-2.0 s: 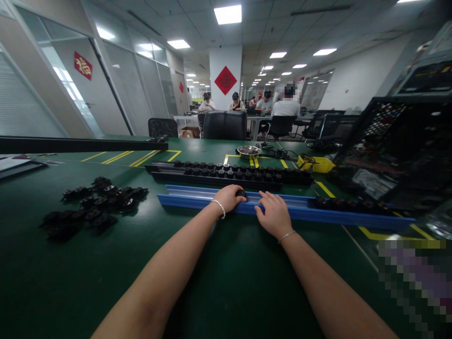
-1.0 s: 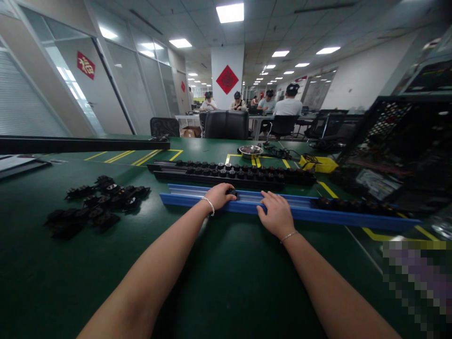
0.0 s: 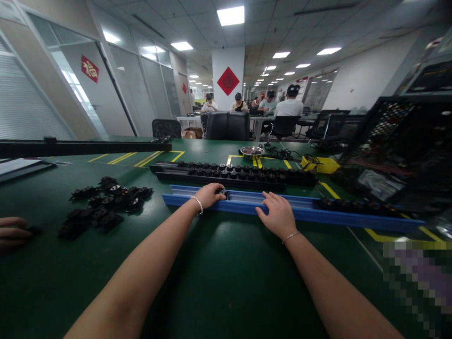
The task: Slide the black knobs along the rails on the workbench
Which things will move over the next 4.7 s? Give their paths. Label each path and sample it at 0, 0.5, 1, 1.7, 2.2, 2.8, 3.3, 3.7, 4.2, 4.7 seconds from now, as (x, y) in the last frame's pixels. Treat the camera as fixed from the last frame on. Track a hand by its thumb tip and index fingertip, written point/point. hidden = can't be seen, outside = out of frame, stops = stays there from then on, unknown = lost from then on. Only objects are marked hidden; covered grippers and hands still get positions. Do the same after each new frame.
black knob: (225, 195) (220, 195) (213, 194) (207, 193) (201, 193) (193, 192) (187, 191) (182, 190) (176, 189) (169, 189)
left hand: (224, 197)/(224, 189) (217, 197)/(219, 189) (211, 196)/(213, 189) (204, 195)/(206, 188) (199, 195)/(201, 188) (191, 194)/(193, 187) (185, 193)/(188, 187) (182, 192)/(184, 186) (178, 192)/(180, 185) (172, 191)/(173, 185)

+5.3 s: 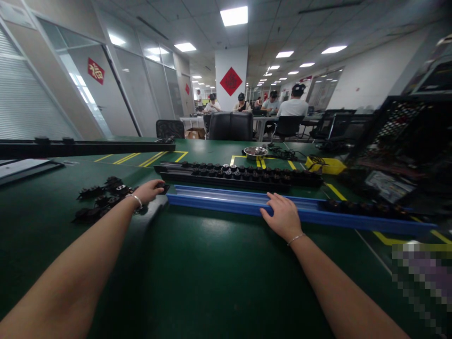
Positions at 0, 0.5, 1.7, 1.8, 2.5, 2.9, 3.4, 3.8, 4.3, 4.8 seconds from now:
black knob: (165, 187) (154, 191) stops
black knob: (331, 205) (331, 205) (327, 203) (325, 203) (317, 200) (304, 200) (300, 201) (298, 201) (294, 199) (289, 200)
left hand: (164, 190)/(166, 184) (138, 188)/(130, 186) (224, 204)/(223, 201) (222, 202)/(222, 202) (223, 202)/(222, 202) (225, 203)/(222, 201) (225, 203)/(223, 201) (225, 203)/(223, 201) (226, 203)/(226, 192) (227, 203)/(226, 194)
right hand: (263, 209)/(266, 209) (263, 209)/(266, 209) (316, 204)/(324, 196) (319, 205)/(327, 197) (311, 202)/(317, 194) (299, 201)/(303, 193) (296, 201)/(297, 195) (293, 200)/(296, 195) (288, 200)/(292, 193) (281, 199)/(287, 193)

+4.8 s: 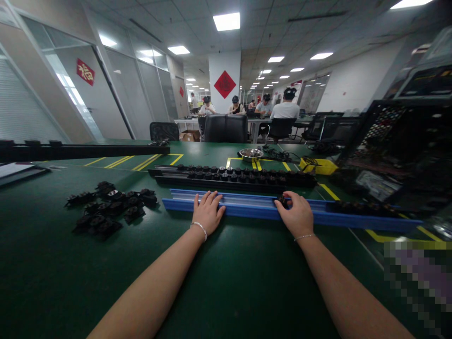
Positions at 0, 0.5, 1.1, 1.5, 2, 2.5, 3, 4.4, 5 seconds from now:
black knob: (285, 202) (279, 201) (273, 201) (268, 201) (264, 201) (258, 200) (254, 200) (243, 198) (238, 198)
right hand: (277, 201)/(283, 194) (275, 202)/(280, 195) (278, 203)/(279, 200) (276, 204)/(276, 204) (273, 205)/(269, 204) (268, 208)/(263, 204) (263, 210)/(259, 203) unknown

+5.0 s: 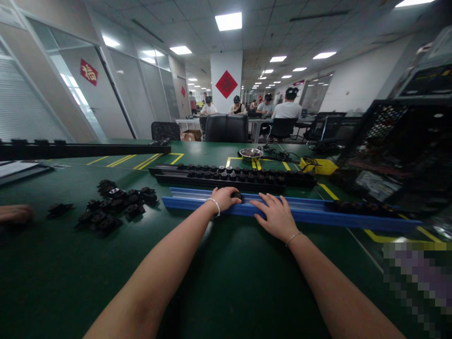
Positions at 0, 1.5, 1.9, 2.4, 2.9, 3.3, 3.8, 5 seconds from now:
black knob: (237, 197) (222, 196) (218, 197) (213, 196) (208, 196) (203, 195) (197, 194) (184, 192)
left hand: (241, 200)/(239, 194) (221, 199)/(222, 192) (216, 198)/(217, 192) (210, 198)/(212, 191) (205, 198)/(207, 190) (200, 197)/(201, 190) (193, 197)/(195, 189) (181, 196)/(185, 189)

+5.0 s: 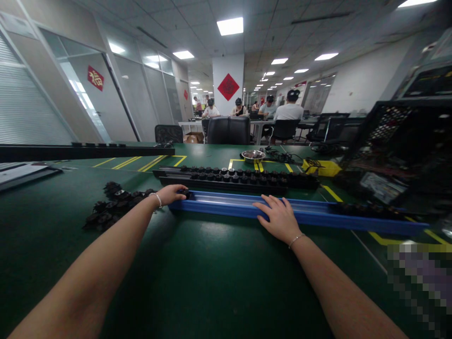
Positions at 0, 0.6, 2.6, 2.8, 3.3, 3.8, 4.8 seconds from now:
black knob: (188, 194) (180, 194) hidden (150, 194) stops
black knob: (339, 208) (339, 208) (339, 208) (339, 208) (339, 208) (339, 208) (326, 205)

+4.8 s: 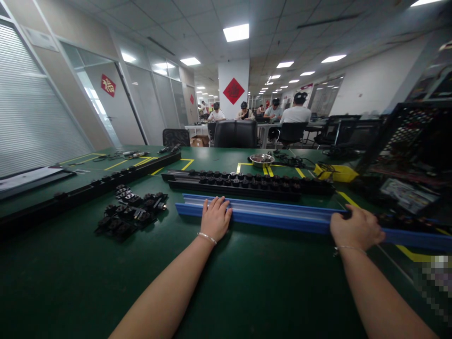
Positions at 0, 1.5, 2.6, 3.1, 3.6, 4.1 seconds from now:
black knob: (347, 215) (324, 211) (313, 211) (309, 210) (303, 211) (297, 211)
right hand: (339, 212)/(344, 205) (317, 211)/(320, 203) (307, 210)/(308, 204) (302, 210)/(304, 204) (315, 207)/(310, 208) (308, 208)/(304, 211)

